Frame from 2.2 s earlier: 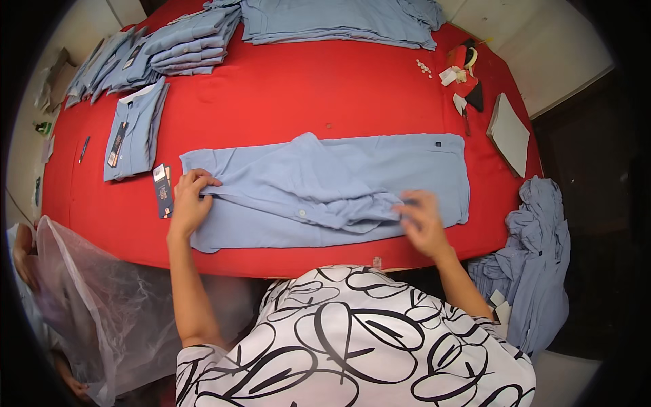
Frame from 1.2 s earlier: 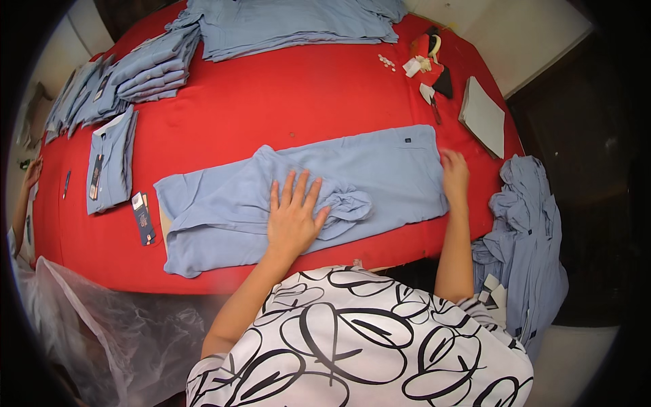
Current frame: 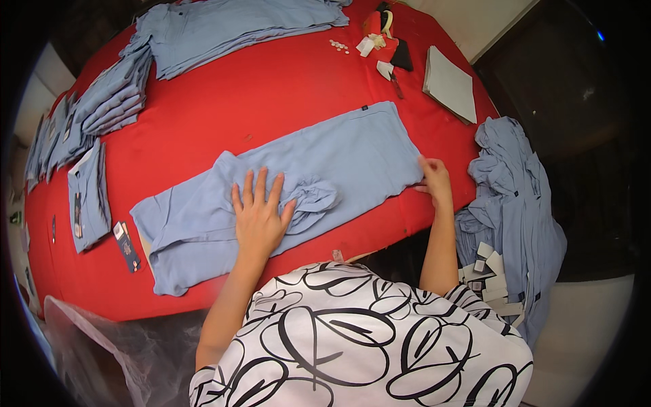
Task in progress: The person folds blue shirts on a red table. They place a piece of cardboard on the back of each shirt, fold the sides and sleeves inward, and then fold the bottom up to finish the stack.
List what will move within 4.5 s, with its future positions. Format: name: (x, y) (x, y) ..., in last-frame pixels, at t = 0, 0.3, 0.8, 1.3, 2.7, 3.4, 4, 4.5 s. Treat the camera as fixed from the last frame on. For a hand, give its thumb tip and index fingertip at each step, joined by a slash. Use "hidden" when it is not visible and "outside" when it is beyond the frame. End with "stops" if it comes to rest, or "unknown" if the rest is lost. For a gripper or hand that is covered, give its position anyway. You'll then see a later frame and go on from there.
light blue shirt with hang tag: (283, 195) (288, 195) (247, 210) (249, 209) (252, 186) (257, 176) (252, 179) (258, 182)
left hand: (291, 202)/(280, 177) (312, 204)/(306, 177) (262, 215)/(260, 193) (311, 229)/(297, 208) (250, 235)/(239, 244) (199, 210)/(200, 216) (184, 188)/(181, 187) (222, 236)/(209, 235)
right hand: (419, 161)/(423, 164) (409, 158)/(414, 148) (315, 199)/(311, 191) (342, 170)/(347, 159) (238, 171)/(229, 141) (294, 232)/(277, 218) (290, 206)/(277, 196) (313, 236)/(300, 226)

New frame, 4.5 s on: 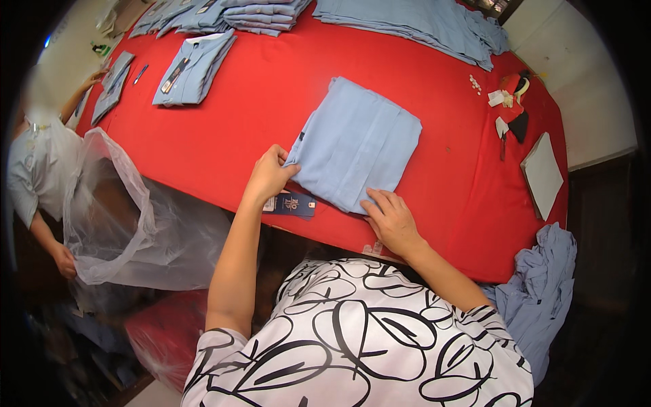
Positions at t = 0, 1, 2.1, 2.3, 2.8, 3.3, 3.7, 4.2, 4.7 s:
light blue shirt with hang tag: (356, 146) (332, 156) (332, 151) (334, 151) (334, 153) (316, 135) (193, 73) (254, 67) (250, 65)
left hand: (296, 168)/(285, 161) (309, 99)/(306, 99) (338, 172)/(335, 134) (334, 156)/(329, 124) (296, 122)/(285, 109) (283, 109)/(286, 89) (174, 67)/(181, 52) (236, 49)/(244, 37) (302, 115)/(306, 101)
right hand: (370, 217)/(366, 202) (374, 109)/(375, 110) (355, 148)/(363, 139) (356, 146)/(367, 141) (392, 135)/(397, 127) (367, 110)/(365, 92) (243, 56)/(245, 45) (294, 53)/(299, 38) (361, 23)/(366, 22)

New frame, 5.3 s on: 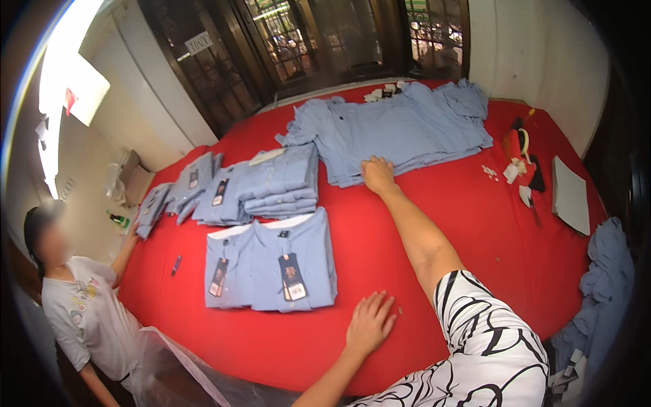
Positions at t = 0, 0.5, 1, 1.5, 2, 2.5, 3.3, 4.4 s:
light blue shirt with hang tag: (395, 130) (420, 312) (446, 320) (465, 338) (461, 294) (445, 284) (460, 286) (457, 302)
left hand: (393, 315)/(391, 298) (370, 304)/(355, 286) (413, 335)/(400, 333) (394, 304)/(388, 293) (297, 164)/(288, 155) (357, 234)/(346, 223) (377, 358)/(364, 356) (387, 363)/(379, 351)
right hand: (365, 173)/(364, 173) (425, 312)/(426, 297) (447, 269)/(445, 258) (503, 328)/(502, 328) (570, 209)/(567, 203) (512, 240)/(512, 227) (526, 217)/(526, 206) (538, 306)/(545, 291)

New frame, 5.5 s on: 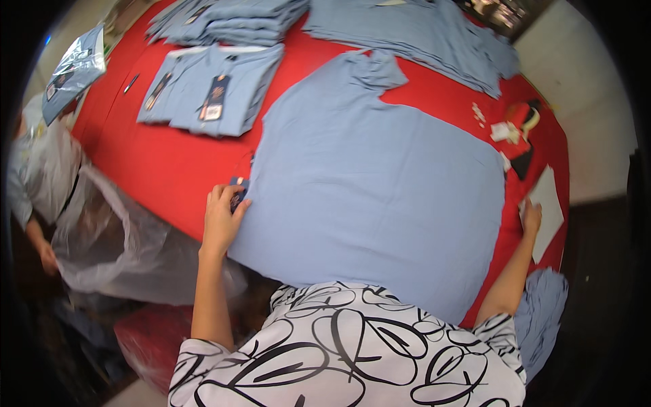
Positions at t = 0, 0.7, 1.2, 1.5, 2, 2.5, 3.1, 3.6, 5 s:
light blue shirt with hang tag: (376, 198) (376, 198) (390, 186) (383, 187) (379, 192) (379, 192) (379, 192) (389, 190) (372, 204)
beige cardboard sheet: (543, 212) (555, 157) (292, 196) (293, 186) (291, 182) (294, 179) (300, 177) (308, 177) (340, 218)
left hand: (239, 199)/(235, 188) (202, 182)/(182, 171) (234, 193)/(228, 192) (238, 197)/(228, 188) (313, 191)/(294, 162) (313, 191)/(295, 161) (314, 192)/(295, 162) (307, 191)/(289, 159) (296, 196)/(282, 163)
right hand: (524, 194)/(535, 201) (577, 216)/(579, 197) (363, 161)/(356, 148) (355, 152)/(348, 141) (354, 147)/(346, 135) (355, 146)/(347, 134) (353, 147)/(342, 133) (363, 92)/(377, 76) (314, 153)/(305, 138)

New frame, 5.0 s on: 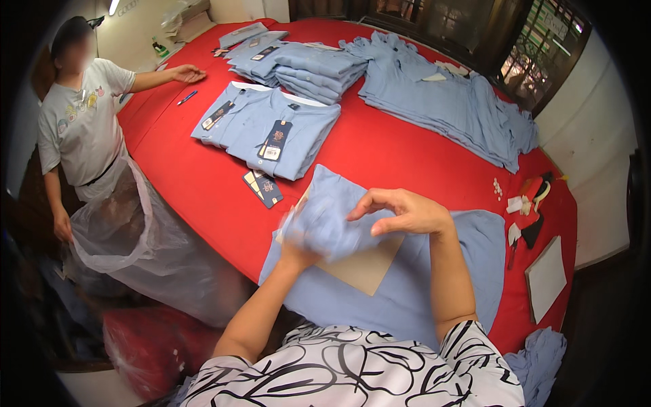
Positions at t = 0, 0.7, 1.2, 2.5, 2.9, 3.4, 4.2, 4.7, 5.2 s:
light blue shirt with hang tag: (407, 259) (398, 275) (402, 284) (385, 285) (385, 287) (386, 289) (395, 268) (407, 269) (416, 268)
left hand: (335, 243)/(329, 212) (322, 235)/(337, 221) (308, 230)/(324, 221) (305, 248)/(315, 241) (313, 252)/(320, 231) (313, 251)/(319, 237) (318, 228)/(314, 220) (322, 209)/(317, 202) (327, 200)/(323, 190)
right hand: (368, 209)/(361, 195) (479, 237)/(478, 225) (496, 321)/(499, 314) (312, 317)/(322, 304) (419, 275)/(428, 260) (306, 332)/(317, 325) (367, 296)/(371, 280) (426, 360)/(437, 358) (504, 312)/(506, 309)

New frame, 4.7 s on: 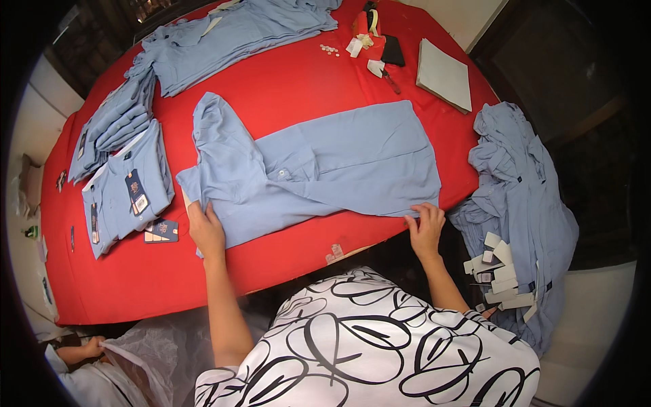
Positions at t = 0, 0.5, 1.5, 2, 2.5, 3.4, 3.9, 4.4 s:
light blue shirt with hang tag: (310, 173) (316, 165) (286, 178) (291, 168) (304, 169) (284, 174) (285, 177) (262, 176)
left hand: (209, 203)/(201, 203) (205, 193)/(196, 190) (209, 204)/(200, 192) (207, 207)/(203, 197) (215, 206)/(218, 189) (311, 184)/(296, 159) (321, 195)/(316, 181) (312, 161)/(296, 144)
right hand: (409, 217)/(416, 207) (428, 125)/(427, 122) (214, 116)/(201, 118) (316, 180)/(301, 181) (409, 142)/(405, 128) (330, 187)/(328, 172) (377, 152)/(380, 147) (351, 153)/(329, 154)

